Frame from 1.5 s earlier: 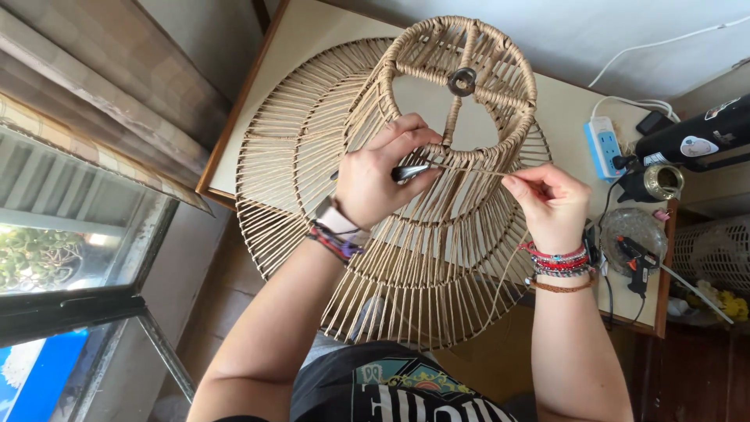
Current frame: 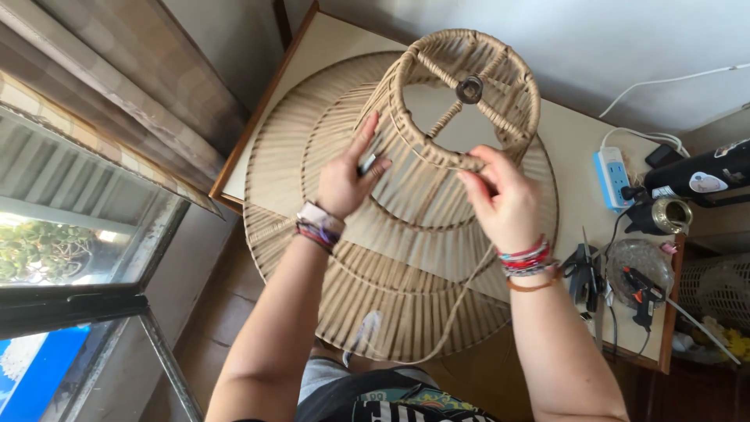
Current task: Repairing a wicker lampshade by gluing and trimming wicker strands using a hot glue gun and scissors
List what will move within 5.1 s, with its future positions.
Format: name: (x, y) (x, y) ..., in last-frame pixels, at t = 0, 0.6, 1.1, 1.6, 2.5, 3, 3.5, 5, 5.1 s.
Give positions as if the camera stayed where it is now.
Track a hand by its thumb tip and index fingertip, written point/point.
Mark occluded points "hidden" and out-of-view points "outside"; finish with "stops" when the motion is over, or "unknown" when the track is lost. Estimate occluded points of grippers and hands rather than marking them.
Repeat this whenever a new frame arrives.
long wicker strand: (466, 285) (445, 288) (473, 199) (507, 390) (422, 313) (414, 260) (398, 248) (405, 261) (429, 282)
small white and black snips: (367, 163) (389, 148) (389, 147) (485, 353) (385, 301) (327, 242) (276, 228) (320, 239) (408, 297)
left hand: (391, 163)/(375, 112) (424, 148)/(429, 120) (425, 150)/(430, 124) (506, 352)/(506, 308) (377, 294)/(382, 282) (357, 259)/(351, 228) (313, 251)/(302, 244) (292, 243)/(301, 213) (362, 268)/(373, 254)
right hand: (463, 172)/(470, 155) (442, 163)/(445, 137) (493, 222)/(484, 206) (502, 323)/(506, 315) (444, 313)/(445, 307) (491, 289)/(488, 284) (514, 300)/(510, 297) (499, 290)/(502, 287) (452, 289)/(454, 287)

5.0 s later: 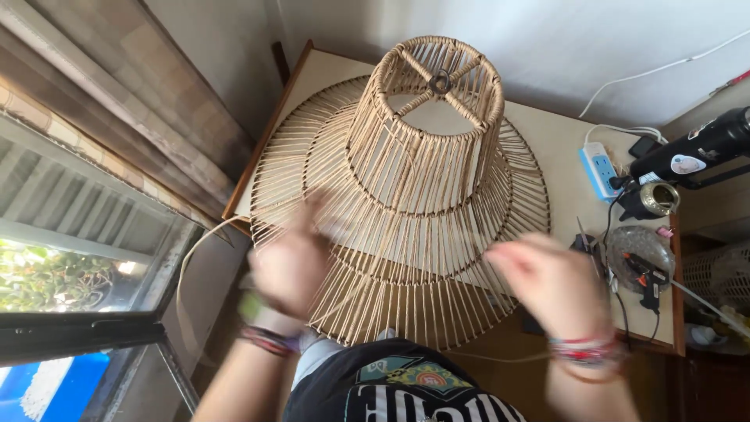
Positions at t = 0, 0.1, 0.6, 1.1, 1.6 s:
long wicker strand: (404, 238) (428, 254) (432, 250) (412, 242) (420, 240)
small white and black snips: (326, 227) (410, 270) (404, 256) (352, 253) (356, 249)
left hand: (301, 233)/(307, 206) (366, 247)/(375, 234) (397, 257)/(398, 250) (359, 262)/(362, 249) (377, 252)/(383, 249)
right hand: (492, 255)/(494, 252) (449, 258)/(451, 257) (454, 251)/(455, 249) (466, 251)/(468, 247) (464, 240)/(459, 237)

